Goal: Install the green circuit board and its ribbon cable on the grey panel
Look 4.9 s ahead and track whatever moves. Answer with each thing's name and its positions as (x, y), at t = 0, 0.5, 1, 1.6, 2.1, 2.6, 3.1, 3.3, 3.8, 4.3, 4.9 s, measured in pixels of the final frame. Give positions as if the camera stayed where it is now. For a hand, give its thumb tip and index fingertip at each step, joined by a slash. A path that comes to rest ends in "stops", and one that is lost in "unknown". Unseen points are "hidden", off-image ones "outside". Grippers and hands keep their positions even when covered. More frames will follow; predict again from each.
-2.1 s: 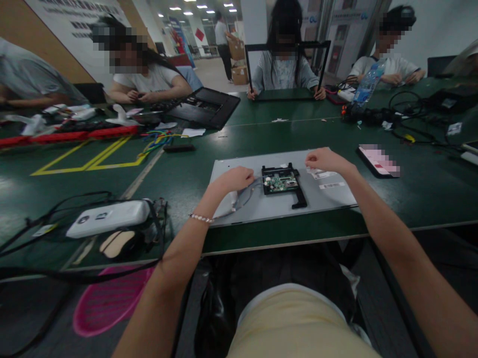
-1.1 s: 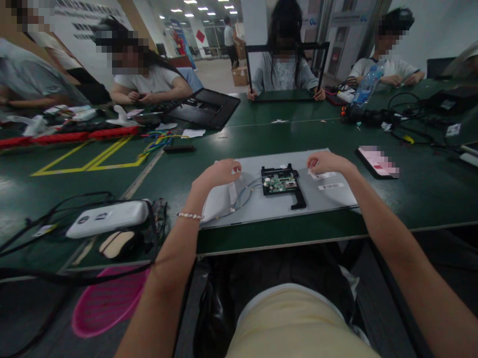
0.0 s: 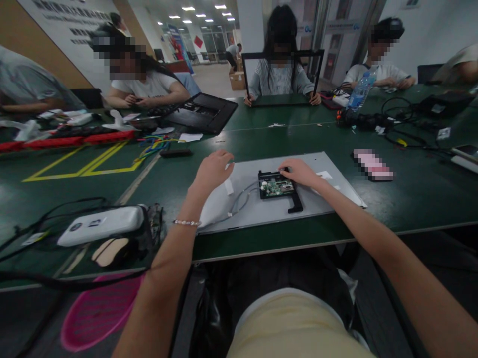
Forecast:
small white connector piece: (281, 170) (295, 159) (297, 162) (298, 162) (299, 162) (285, 163) (267, 170) stops
left hand: (233, 165)/(235, 161) (269, 186)/(270, 166) (270, 190)/(270, 171) (270, 190)/(271, 172) (270, 197)/(266, 166) (269, 199)/(266, 167) (270, 198)/(267, 169) (270, 199)/(267, 170) stops
right hand: (282, 172)/(278, 172) (296, 160)/(291, 160) (299, 165)/(295, 163) (299, 163)/(296, 164) (300, 164)/(297, 164) (286, 163)/(281, 163) (272, 172)/(268, 173) (273, 173)/(268, 174) (309, 166)/(305, 163) (315, 181)/(308, 177) (316, 177)/(311, 176)

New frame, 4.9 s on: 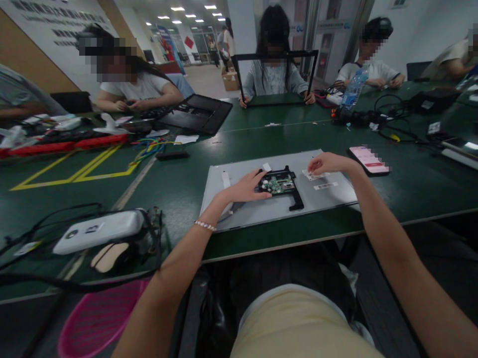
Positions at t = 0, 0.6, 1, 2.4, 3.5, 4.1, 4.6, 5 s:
short white ribbon strip: (307, 174) (307, 174) (307, 173) (300, 177) (299, 181) stops
left hand: (270, 196)/(267, 172) (271, 197)/(267, 172) (271, 196)/(267, 172) (277, 197)/(276, 168) (293, 196)/(299, 183) stops
right hand: (314, 174)/(309, 173) (315, 172)/(310, 168) (313, 174)/(306, 169) (301, 175)/(300, 174) (301, 179)/(298, 180) stops

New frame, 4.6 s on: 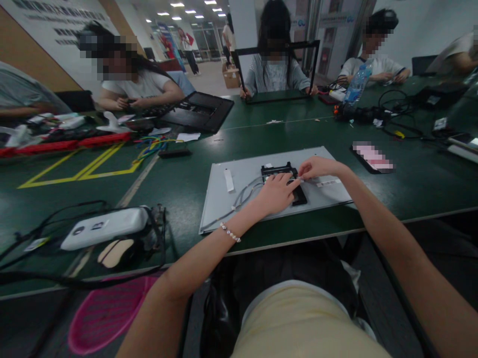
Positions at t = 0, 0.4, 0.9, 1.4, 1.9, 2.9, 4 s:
white flat ribbon cable: (229, 180) (229, 180) (229, 180) (229, 180) (229, 180) (243, 183) (250, 190)
left hand: (294, 193)/(300, 181) (294, 193)/(300, 181) (293, 192)/(299, 179) (237, 162)/(235, 160) (238, 176)/(239, 171) (234, 177)/(236, 176) (248, 191)/(249, 186)
right hand: (304, 179)/(300, 180) (303, 178)/(300, 177) (304, 182)/(301, 183) (295, 163)/(294, 166) (288, 164)/(285, 167) (273, 180)/(263, 172) (265, 209)/(255, 203)

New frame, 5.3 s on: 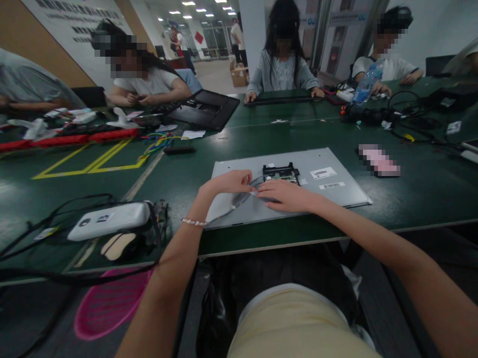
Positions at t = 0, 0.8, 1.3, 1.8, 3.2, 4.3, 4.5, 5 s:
white flat ribbon cable: (252, 191) (252, 190) (249, 189) (237, 178) stops
left hand: (253, 191)/(250, 185) (252, 190)/(249, 186) (245, 189)/(240, 188) (236, 182)/(231, 185) (239, 163)/(236, 168) (243, 167)/(239, 171) (243, 168)/(240, 171) (245, 171)/(240, 175)
right hand: (267, 205)/(256, 200) (267, 201)/(258, 199) (268, 197)/(258, 195) (303, 171)/(300, 166) (313, 168)/(310, 167) (312, 169)/(310, 170) (310, 172)/(308, 172) (307, 174)/(305, 176)

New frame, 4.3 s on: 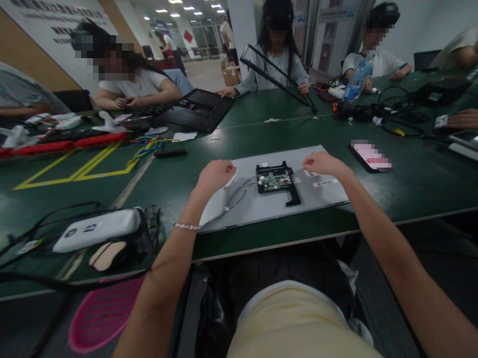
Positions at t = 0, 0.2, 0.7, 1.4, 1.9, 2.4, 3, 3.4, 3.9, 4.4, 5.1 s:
left hand: (235, 169)/(232, 173) (235, 170)/(232, 173) (237, 172)/(233, 176) (238, 173)/(234, 177) (238, 173)/(233, 178) (240, 170)/(237, 174) (277, 190)/(282, 173) (283, 198)/(288, 179) (284, 197)/(289, 181) (291, 194)/(295, 184) (291, 193)/(294, 185)
right hand: (305, 168)/(303, 169) (303, 171)/(301, 171) (300, 174)/(298, 175) (310, 162)/(308, 162) (302, 179)/(296, 175) (300, 178)/(297, 180) (296, 177)/(293, 177) (293, 181)/(291, 181) (295, 181)/(292, 181) stops

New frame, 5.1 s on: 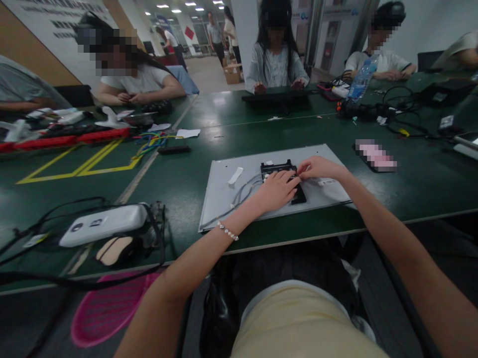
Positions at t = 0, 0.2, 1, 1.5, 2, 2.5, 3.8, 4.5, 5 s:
small white connector piece: (268, 163) (268, 163) (267, 163) (268, 163) (271, 156) (279, 158) (274, 164) stops
left hand: (297, 190)/(300, 182) (296, 190)/(299, 183) (294, 191)/(299, 183) (294, 192)/(299, 182) (294, 191)/(300, 181) (274, 178)/(268, 163) (276, 180)/(273, 169) stops
right hand: (302, 177)/(298, 177) (296, 165)/(292, 166) (271, 166)/(262, 164) (270, 164)/(267, 165) (274, 157)/(272, 160) (280, 159)/(277, 160) (277, 164)/(272, 165) stops

